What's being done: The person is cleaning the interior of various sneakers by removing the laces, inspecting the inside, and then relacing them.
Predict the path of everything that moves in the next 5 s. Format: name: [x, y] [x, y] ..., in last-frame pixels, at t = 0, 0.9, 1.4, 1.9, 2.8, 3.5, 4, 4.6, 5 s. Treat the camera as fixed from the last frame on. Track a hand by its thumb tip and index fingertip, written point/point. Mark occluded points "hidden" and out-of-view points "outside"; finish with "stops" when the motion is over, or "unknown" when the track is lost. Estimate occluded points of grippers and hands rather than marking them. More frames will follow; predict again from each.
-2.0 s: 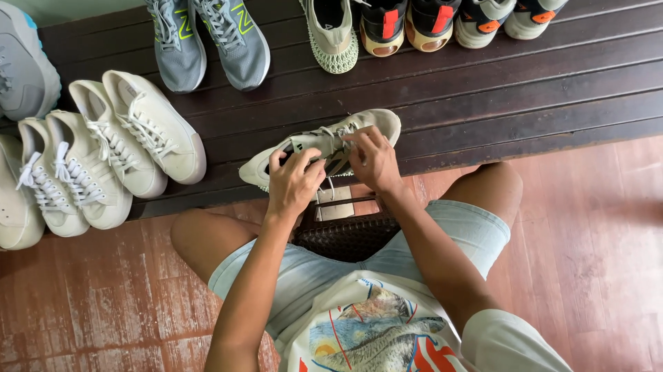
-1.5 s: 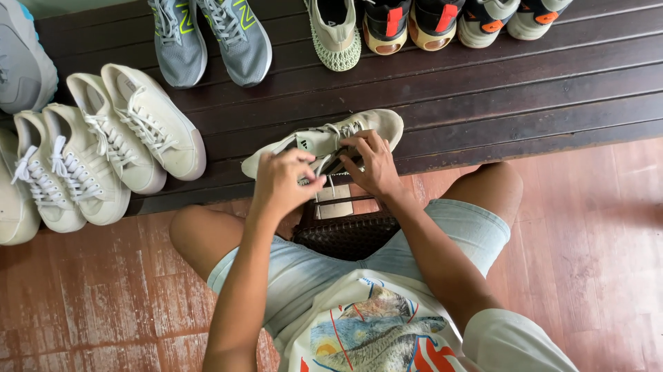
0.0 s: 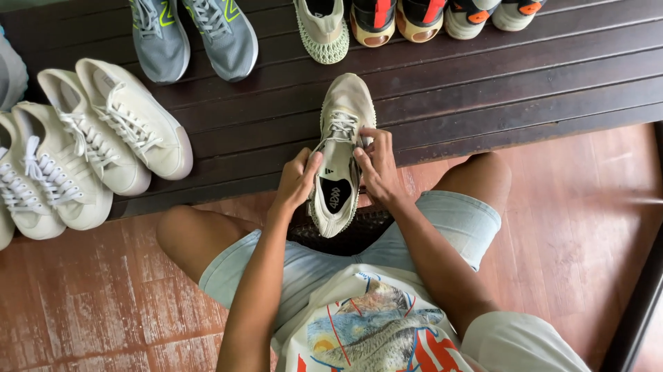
beige Adidas sneaker: [341, 155] [345, 161] [345, 160] [345, 162] [358, 154] [358, 153] [348, 156] stops
off-white shoelace: [341, 127] [327, 153] [337, 144] [337, 146] [357, 133] [354, 133] [345, 138] [340, 142] [332, 149]
left hand: [319, 153]/[314, 172] [296, 171]/[297, 187] [326, 159]/[322, 157] [330, 161]/[321, 143] [357, 145]/[358, 146] [359, 148]/[350, 149] [350, 152]/[344, 135] [335, 157]/[323, 156] [315, 155]/[318, 169]
right hand: [358, 149]/[361, 132] [358, 156]/[367, 161] [375, 148]/[371, 158] [380, 143]/[373, 146] [373, 151]/[373, 153] [367, 150]/[372, 163] [369, 151]/[361, 155] [368, 158]/[366, 164] [369, 161]/[370, 167]

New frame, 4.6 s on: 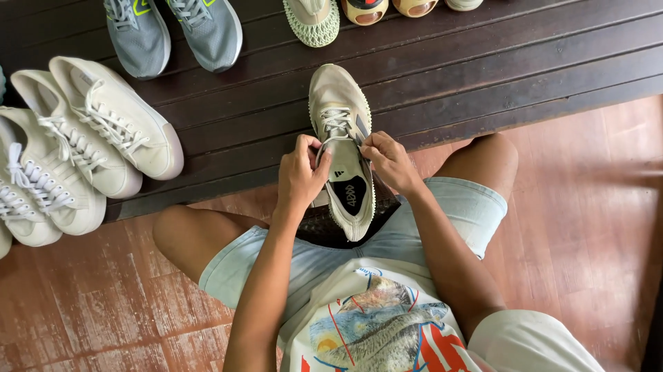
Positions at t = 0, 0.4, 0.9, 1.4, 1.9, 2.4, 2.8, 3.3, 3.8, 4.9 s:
off-white shoelace: [335, 134] [327, 143] [304, 152] [416, 95] [460, 113] [353, 130] [353, 131] [352, 134] [344, 130] [234, 154]
left hand: [330, 151]/[318, 150] [308, 151]/[313, 165] [280, 168]/[283, 183] [339, 182]/[314, 156] [306, 157]/[323, 138] [323, 139]/[322, 137] [325, 137]/[322, 138] [323, 138]/[322, 138] [324, 137]/[323, 136] [99, 196]/[100, 193]
right hand: [365, 150]/[364, 156] [366, 153]/[368, 159] [320, 156]/[317, 161] outside outside [345, 134]/[339, 130] [342, 135]/[343, 130] [339, 131]/[340, 129] [328, 134]/[328, 125] [343, 134]/[328, 119]

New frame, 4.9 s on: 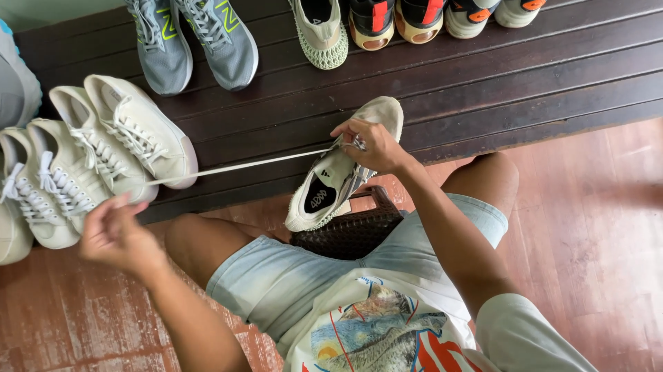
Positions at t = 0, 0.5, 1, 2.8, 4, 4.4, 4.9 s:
beige Adidas sneaker: [345, 165] [347, 166] [352, 168] [367, 156] [358, 155] stops
off-white shoelace: [247, 165] [246, 168] [246, 170] [325, 149] [346, 178] [343, 177] [364, 157]
right hand: [349, 149]/[335, 135] [343, 149]/[333, 141] [337, 159]/[333, 152] [361, 182]/[366, 185] [351, 232]/[331, 189] [406, 183]/[392, 167] [528, 146]/[525, 138]

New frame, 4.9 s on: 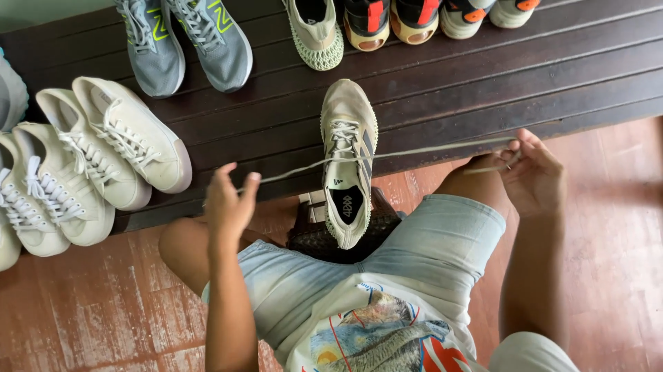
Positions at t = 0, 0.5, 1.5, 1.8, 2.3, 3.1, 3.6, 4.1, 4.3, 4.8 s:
off-white shoelace: [357, 158] [408, 145] [351, 145] [351, 145] [347, 148] [347, 151] [327, 174] [268, 186] [240, 190] [209, 205]
left hand: [257, 175]/[240, 166] [310, 162]/[312, 171] [340, 176]/[338, 169] [340, 177]/[336, 169] [341, 178]/[336, 171] [329, 176]/[328, 178] [308, 178]/[310, 182] [194, 201]/[198, 208] [141, 215]/[141, 218] [53, 251]/[58, 256]
right hand: [522, 144]/[518, 136] [545, 154]/[554, 146] [359, 163]/[352, 159] [353, 166]/[350, 166] [349, 167]/[348, 168] [338, 178]/[337, 167] [337, 179]/[337, 166] [339, 179]/[341, 168] [338, 177]/[338, 165] [340, 175]/[336, 159]

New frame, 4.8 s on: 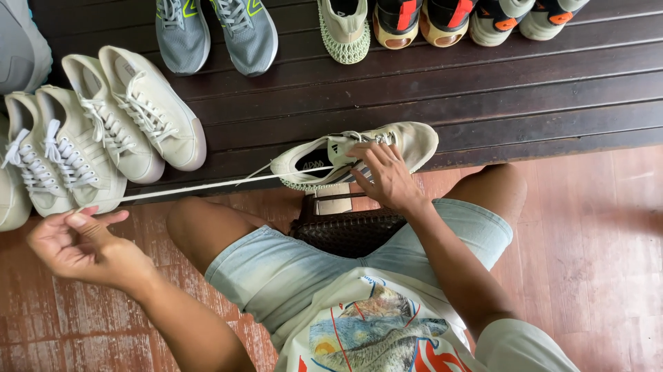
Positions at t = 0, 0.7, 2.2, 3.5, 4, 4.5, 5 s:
off-white shoelace: [223, 185] [356, 149] [351, 152] [353, 150] [349, 141] [257, 138] [352, 142]
left hand: [69, 212]/[73, 219] [331, 148]/[323, 136] [334, 137]/[334, 139] [336, 138]/[335, 138] [324, 138]/[326, 137] [100, 142]/[100, 134] [283, 153]/[276, 119]
right hand: [353, 170]/[352, 153] [349, 147]/[354, 142] [355, 136]/[351, 131] [352, 138]/[346, 131] [347, 153]/[346, 126] [343, 145]/[347, 119] [376, 167]/[373, 162]

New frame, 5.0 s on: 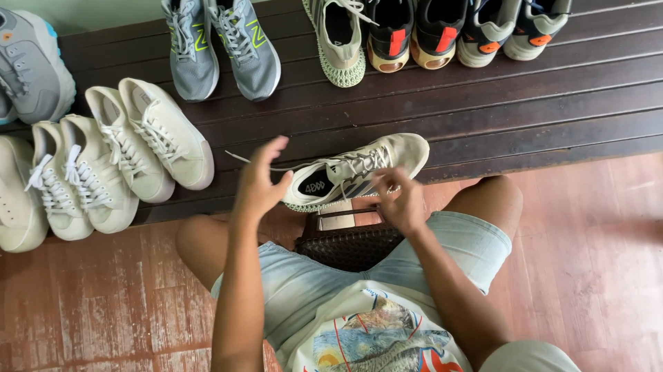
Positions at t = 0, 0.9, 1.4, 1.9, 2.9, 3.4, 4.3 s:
off-white shoelace: [352, 163] [352, 163] [352, 163] [337, 171] [361, 141] [349, 145] [345, 155]
left hand: [286, 170]/[280, 139] [331, 193]/[328, 163] [334, 196]/[328, 170] [319, 192]/[313, 199] [343, 147]/[345, 160] [331, 140]/[333, 148] [344, 145]/[326, 153]
right hand: [375, 182]/[372, 177] [363, 202]/[373, 196] [364, 180]/[362, 177] [368, 193]/[375, 184] [382, 101]/[364, 86] [342, 164]/[337, 121] [353, 168]/[354, 145]

